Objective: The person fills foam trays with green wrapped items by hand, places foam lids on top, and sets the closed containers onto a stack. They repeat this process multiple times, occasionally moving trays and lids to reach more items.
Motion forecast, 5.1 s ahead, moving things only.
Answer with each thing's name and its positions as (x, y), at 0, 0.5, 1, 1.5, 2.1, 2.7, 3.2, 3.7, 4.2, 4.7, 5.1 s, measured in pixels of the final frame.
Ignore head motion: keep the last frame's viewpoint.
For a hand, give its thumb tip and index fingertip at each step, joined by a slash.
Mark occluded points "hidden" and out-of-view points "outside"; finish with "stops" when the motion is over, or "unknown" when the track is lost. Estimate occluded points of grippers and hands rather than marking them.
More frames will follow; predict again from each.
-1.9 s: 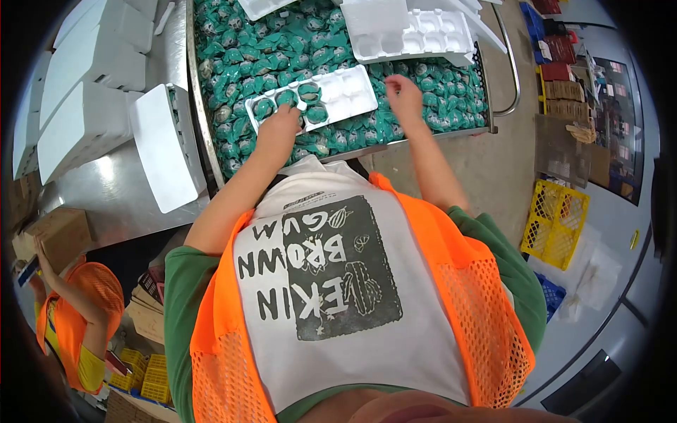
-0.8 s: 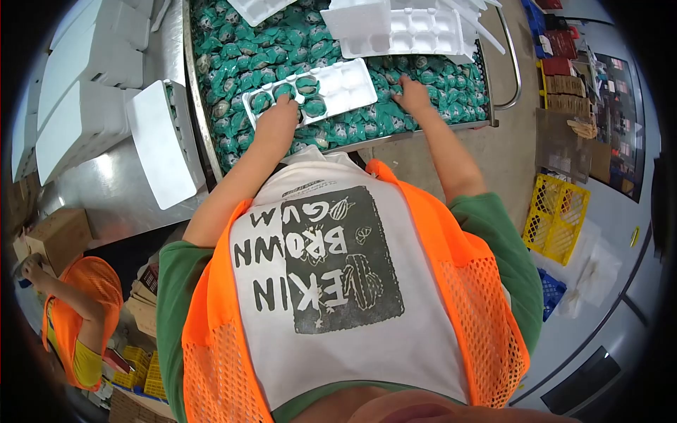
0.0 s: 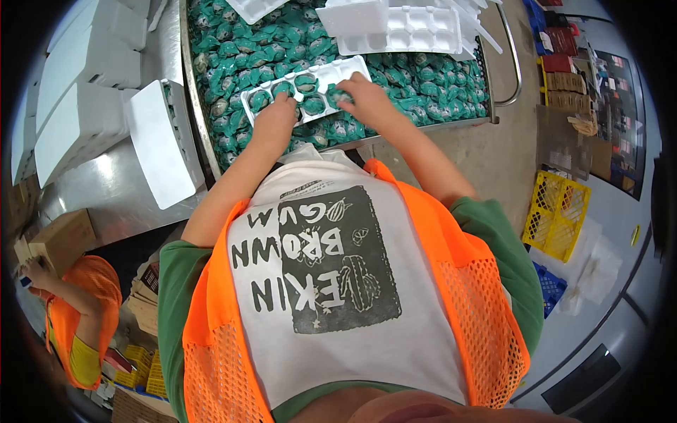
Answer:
green wrapped item: hidden hidden (396, 72) (393, 70) (358, 91) stops
green wrapped item: hidden hidden hidden hidden hidden (378, 76) (401, 71) (327, 72) stops
green wrapped item: hidden hidden hidden hidden hidden hidden hidden hidden hidden (382, 92) (401, 82)
right hand: (342, 105)/(340, 88) (347, 94)/(345, 85) (392, 81)/(393, 67) (407, 73)/(401, 64) (359, 97)/(356, 82) (372, 83)/(382, 67) (412, 69)/(403, 68) (330, 78)/(330, 65) (327, 86)/(327, 76) (380, 96)/(380, 82) (414, 75)/(400, 76)

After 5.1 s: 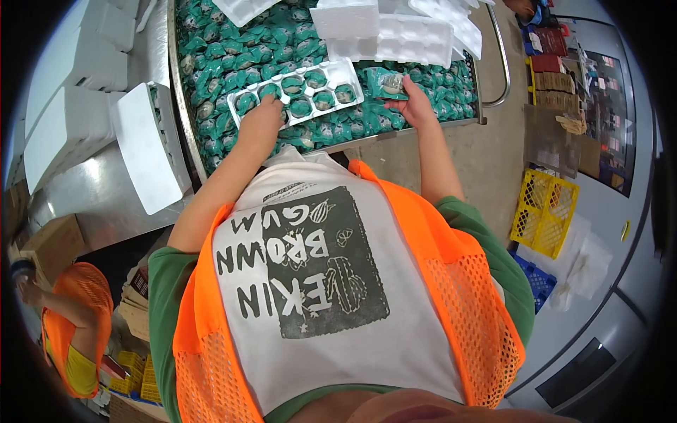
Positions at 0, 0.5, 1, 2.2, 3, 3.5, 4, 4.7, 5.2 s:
white foam tray with pockets: (296, 95) (297, 96) (295, 97) (274, 123) (274, 124) (177, 153) (124, 164) (135, 155) (139, 174)
white foam lid: hidden hidden hidden (296, 68) (267, 119) (143, 142) (108, 169) (123, 157) (129, 175)
closed white foam container: (149, 149) (149, 149) (149, 149) (149, 149) (149, 149) (149, 149) (149, 149) (161, 157) (160, 178)
green wrapped item: (388, 84) (339, 66) (337, 73) hidden hidden hidden hidden hidden hidden
left hand: (279, 124)/(277, 111) (280, 124)/(278, 111) (279, 123)/(276, 110) (227, 114)/(211, 112) (229, 141)/(205, 106) (151, 224)/(109, 221) (156, 216)/(154, 214) (129, 218)/(141, 194) (118, 240)/(130, 217)
right hand: (402, 77)/(388, 78) (339, 74)/(345, 56) (336, 77)/(336, 66) (362, 64)/(357, 56) (325, 98)/(325, 82) (228, 72)/(191, 22) (93, 91)/(97, 82) (108, 99)/(125, 90) (134, 110)/(144, 113)

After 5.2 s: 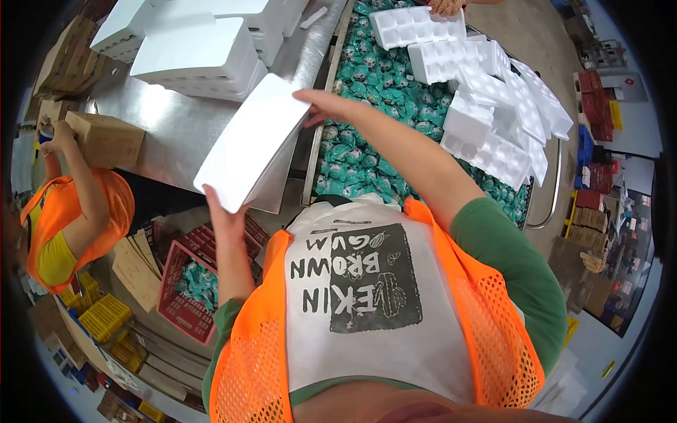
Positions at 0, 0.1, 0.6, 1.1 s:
white foam tray with pockets: (259, 147) (248, 156) (230, 138) (239, 134)
white foam lid: (252, 141) (240, 149) (218, 126) (217, 126)
closed white foam container: (268, 162) (257, 169) (244, 149) (272, 144)
left hand: (202, 186)/(220, 174) (184, 183)/(203, 172) (188, 151)/(210, 128) (285, 188)/(286, 183)
right hand: (293, 94)/(289, 101) (286, 113)/(283, 117) (251, 143)/(277, 125) (500, 147)/(514, 135)

